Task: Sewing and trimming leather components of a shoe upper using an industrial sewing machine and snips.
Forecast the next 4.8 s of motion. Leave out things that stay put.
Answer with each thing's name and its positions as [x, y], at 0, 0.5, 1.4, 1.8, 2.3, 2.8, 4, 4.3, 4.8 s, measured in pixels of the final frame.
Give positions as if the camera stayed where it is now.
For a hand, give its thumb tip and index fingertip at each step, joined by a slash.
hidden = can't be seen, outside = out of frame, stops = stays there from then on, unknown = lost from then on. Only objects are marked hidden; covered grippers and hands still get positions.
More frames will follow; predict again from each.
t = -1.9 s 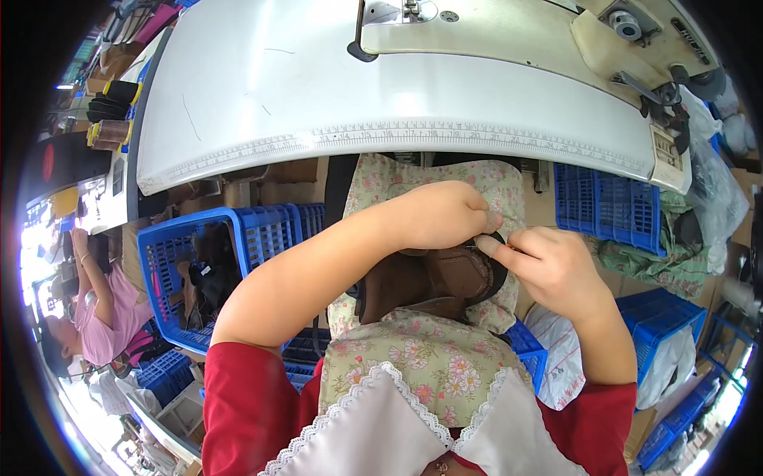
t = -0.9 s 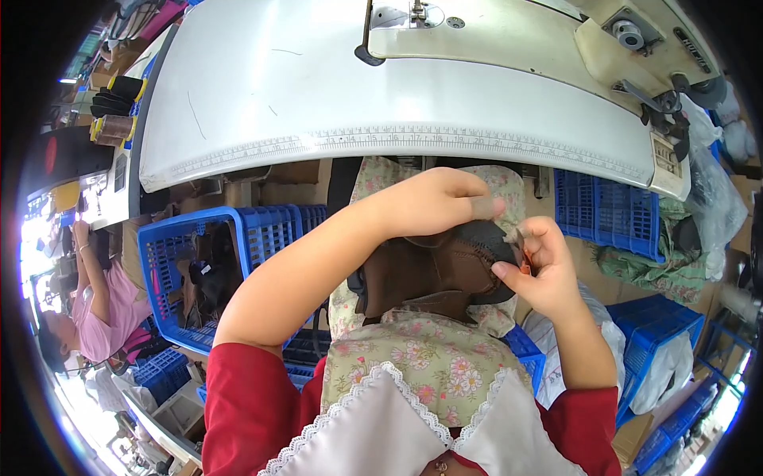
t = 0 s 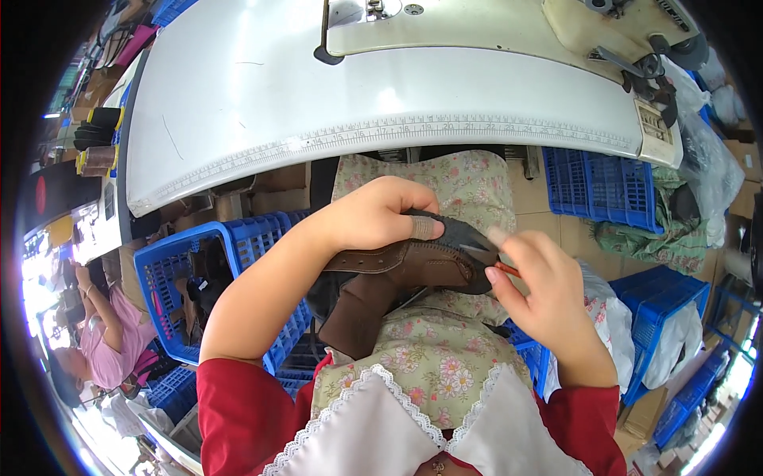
orange-handled thread snips: [501, 265] [491, 261] [491, 259] [487, 259] [496, 263] [488, 261] [492, 263] [487, 263] [481, 260]
left hand: [438, 233]/[428, 229] [440, 231]/[427, 228] [443, 232]/[430, 230] [445, 238]/[433, 235] [445, 236]/[430, 232] [449, 238]/[435, 235] stops
right hand: [491, 277]/[493, 236] [493, 274]/[484, 242] [495, 270]/[483, 241] [497, 269]/[479, 244] [505, 269]/[495, 251] [501, 271]/[490, 250] [507, 272]/[495, 253] [499, 271]/[487, 250] [504, 274]/[481, 252]

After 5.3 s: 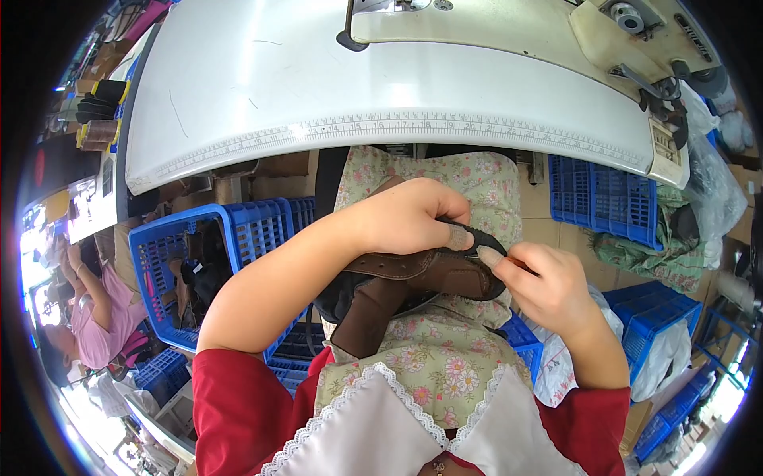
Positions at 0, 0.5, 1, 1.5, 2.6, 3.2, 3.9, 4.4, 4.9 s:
right hand: [511, 275]/[487, 255] [506, 274]/[489, 256] [511, 277]/[501, 262] [511, 276]/[491, 256] [514, 278]/[495, 263] [517, 277]/[501, 261] stops

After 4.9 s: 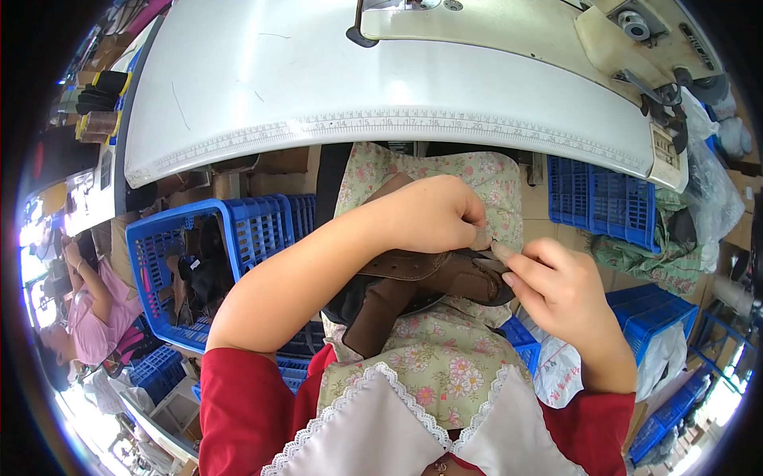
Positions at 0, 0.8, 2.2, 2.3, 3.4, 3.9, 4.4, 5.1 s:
brown leather shoe upper: [422, 270] [421, 270] [420, 271] [420, 270] [420, 268] [421, 266] [417, 262] [395, 255]
orange-handled thread snips: [501, 267] [499, 268] [486, 264] [486, 263] [484, 262] [499, 268] [501, 276] [511, 265]
left hand: [484, 243]/[469, 236] [488, 238]/[466, 236] [485, 240]/[473, 240] [484, 240]/[472, 239] [481, 237]/[472, 238] [488, 236]/[474, 235] [487, 220]/[459, 218] [444, 225]/[420, 217]
right hand: [514, 279]/[507, 261] [510, 282]/[508, 264] [502, 271]/[485, 259] [503, 271]/[485, 258] [503, 271]/[486, 256] [498, 280]/[495, 258] [495, 283]/[486, 256] [507, 272]/[500, 247]

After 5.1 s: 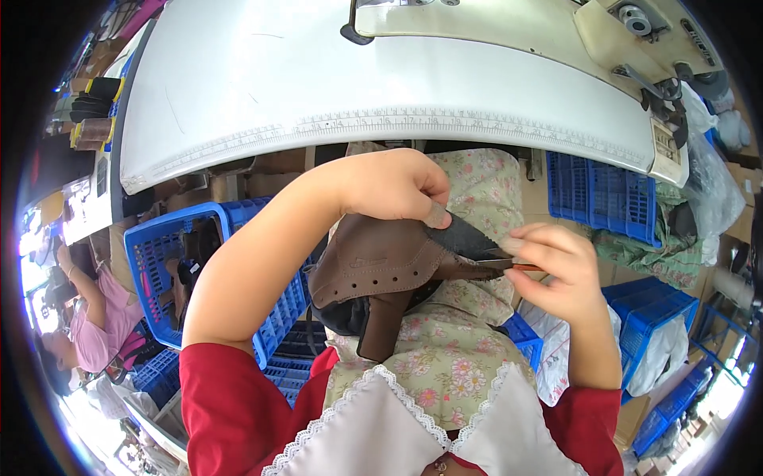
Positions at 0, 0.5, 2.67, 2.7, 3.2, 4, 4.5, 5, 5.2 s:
orange-handled thread snips: [514, 264] [499, 271] [486, 266] stops
left hand: [445, 225]/[420, 216] [453, 232]/[429, 226] [458, 235]/[434, 230] [458, 236]/[435, 231] [446, 231]/[438, 234] [460, 233]/[437, 230] stops
right hand: [510, 271]/[503, 246] [501, 282]/[495, 251] [503, 280]/[491, 261] stops

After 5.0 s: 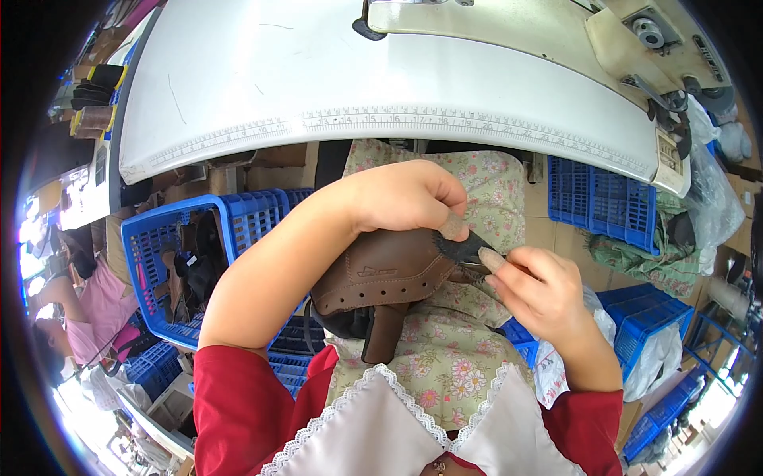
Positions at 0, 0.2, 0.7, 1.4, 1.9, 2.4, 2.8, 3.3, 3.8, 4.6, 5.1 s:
orange-handled thread snips: [486, 268] [486, 270] [486, 270] [481, 268] [481, 269] [476, 266] [473, 263] [493, 269] [477, 260] stops
left hand: [465, 239]/[443, 235] [467, 243]/[443, 236] [467, 242]/[444, 236] [459, 238]/[442, 237] [461, 239]/[444, 237] [464, 241]/[447, 237] [465, 240]/[446, 235] [452, 230]/[446, 230] [453, 223]/[451, 228] stops
right hand: [499, 279]/[493, 264] [501, 279]/[490, 264] [503, 279]/[491, 263] [497, 277]/[480, 261] [500, 280]/[486, 263] [491, 273]/[485, 264] [487, 271]/[478, 261] [490, 282]/[487, 249] [481, 272]/[477, 245] stops

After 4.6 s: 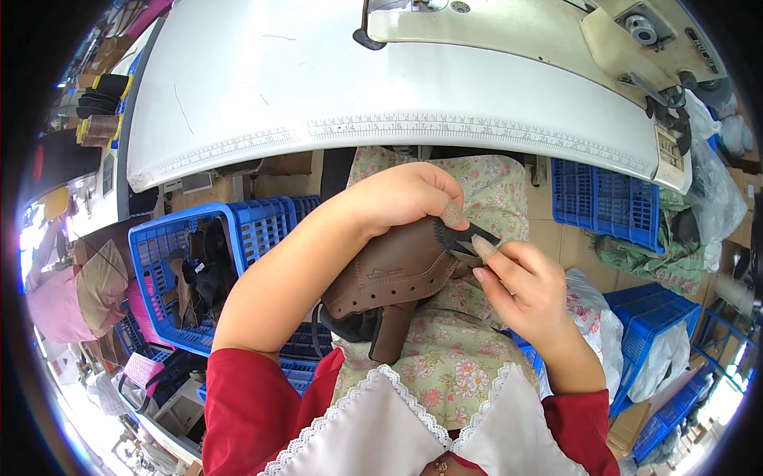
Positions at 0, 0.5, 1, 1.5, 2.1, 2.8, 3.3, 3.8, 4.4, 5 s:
orange-handled thread snips: [480, 259] [480, 259] [470, 260] [473, 260] [470, 255] [466, 252] [468, 252] [470, 253] [475, 254] [469, 246]

